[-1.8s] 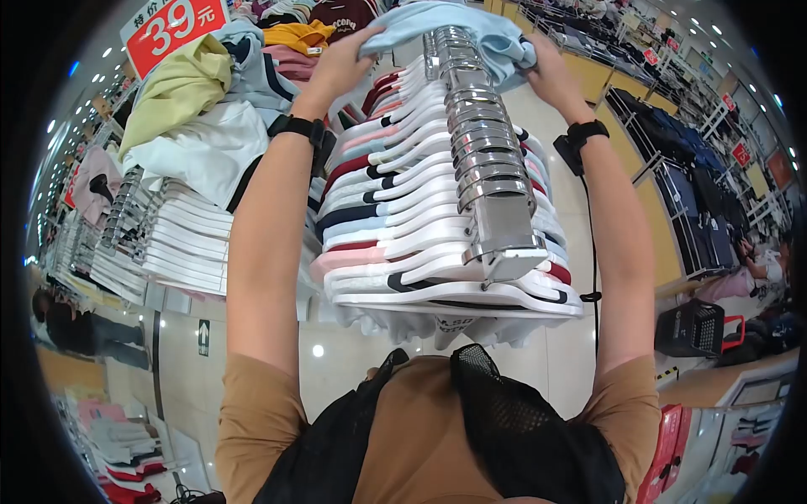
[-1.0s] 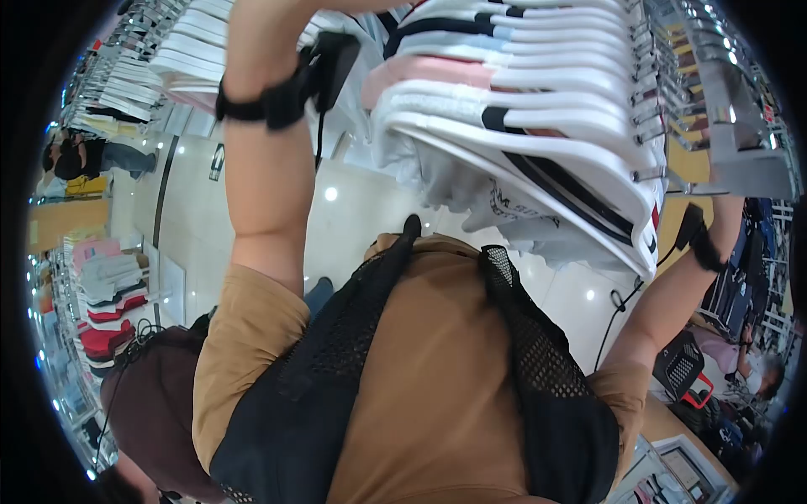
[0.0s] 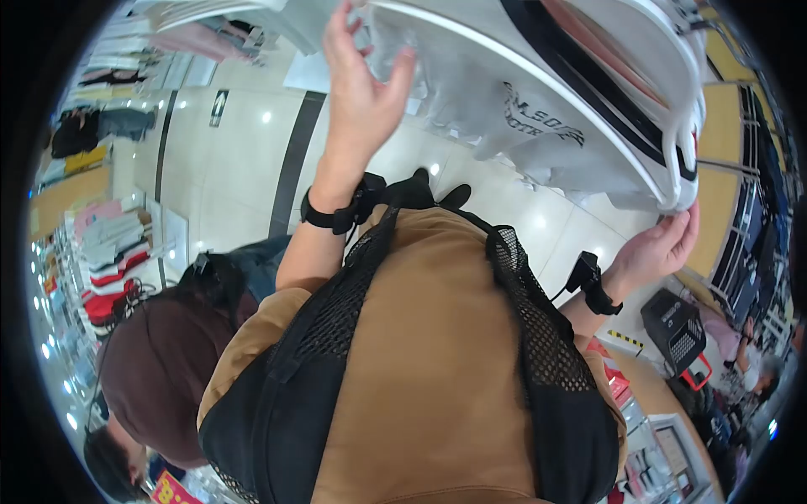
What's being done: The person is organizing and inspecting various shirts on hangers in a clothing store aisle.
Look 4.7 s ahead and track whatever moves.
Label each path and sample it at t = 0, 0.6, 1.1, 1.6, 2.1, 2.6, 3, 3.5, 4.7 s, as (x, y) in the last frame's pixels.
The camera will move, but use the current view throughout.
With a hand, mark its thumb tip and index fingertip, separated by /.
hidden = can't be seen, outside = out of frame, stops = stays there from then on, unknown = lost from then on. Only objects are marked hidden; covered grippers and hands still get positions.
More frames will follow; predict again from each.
gray printed shirt with black collar: (536, 120) (536, 120) (545, 135) (535, 138) (530, 140) (545, 140) (509, 129) (453, 110) (436, 144)
left hand: (406, 47)/(363, 2) (398, 14)/outside (391, 5)/outside (403, 11)/outside (459, 4)/outside outside outside (340, 8)/(348, 15) (295, 71)/(331, 61)
right hand: (688, 218)/(693, 195) (684, 218)/(692, 202) (686, 205)/(692, 190) (693, 200)/(697, 182) (679, 191)/(694, 172) (686, 204)/(684, 193) (600, 173)/(592, 168) (563, 137)/(557, 128) (580, 126)/(549, 111)

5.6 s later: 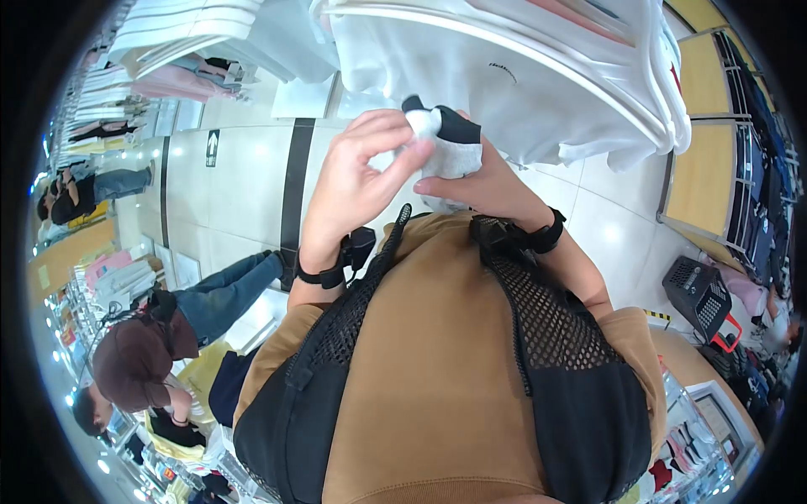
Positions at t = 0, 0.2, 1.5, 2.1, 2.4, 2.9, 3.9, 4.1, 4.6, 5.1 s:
gray printed shirt with black collar: (444, 149) (446, 200) hidden hidden hidden hidden hidden hidden hidden hidden
left hand: (425, 151)/(419, 134) (431, 212)/(447, 161) unknown
right hand: (422, 183)/(422, 130) (425, 208)/(414, 155) unknown

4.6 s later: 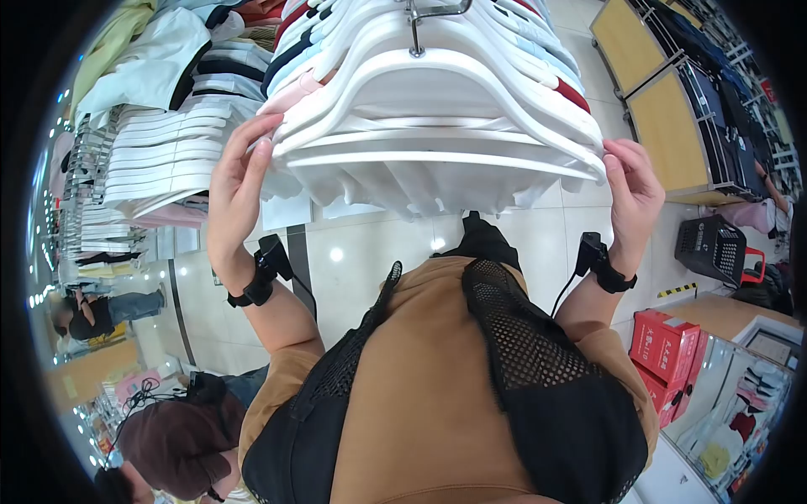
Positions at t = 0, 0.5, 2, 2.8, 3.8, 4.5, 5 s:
white Hellooo shirt: (429, 183) (428, 184) (447, 189) (407, 188) (411, 240) (477, 261) (531, 261)
left hand: (268, 138)/(278, 115) (272, 135)/(280, 126) (327, 126)/(334, 107) (312, 114)/(314, 96) (327, 212)/(331, 216) (387, 267)/(393, 249) (438, 258)/(448, 235)
right hand: (606, 155)/(607, 139) (605, 137)/(601, 119) (618, 144)/(611, 136) (502, 181)/(497, 182) (496, 277)/(482, 240) (594, 248)/(572, 234) (649, 238)/(621, 224)

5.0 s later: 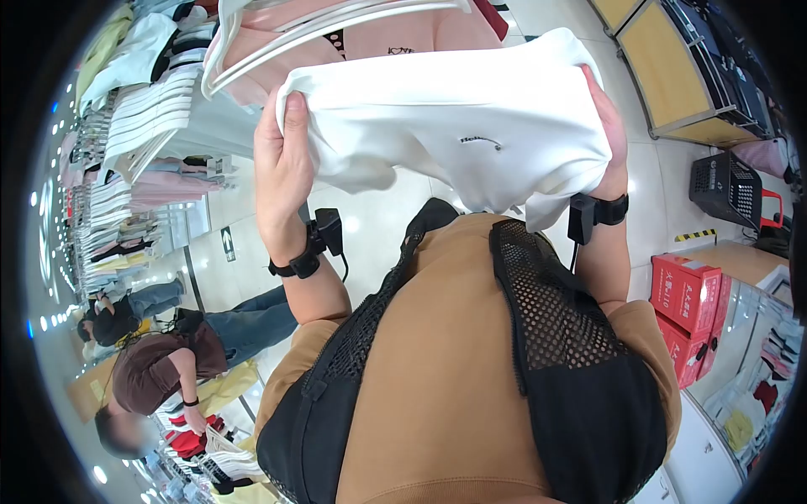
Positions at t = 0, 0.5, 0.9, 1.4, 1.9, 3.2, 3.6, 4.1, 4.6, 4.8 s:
white Hellooo shirt: (448, 120) (459, 149) (449, 107) (502, 170) (583, 145) hidden hidden hidden hidden hidden
left hand: (291, 89)/(315, 80) (363, 163)/(358, 150) (289, 94)/(307, 58) (486, 152)/(486, 120) (462, 250)/(495, 204) unknown
right hand: (582, 69)/(539, 58) (578, 176)/(569, 153) (578, 64)/(539, 49) (446, 201)/(432, 151) (645, 80)/(646, 82) unknown

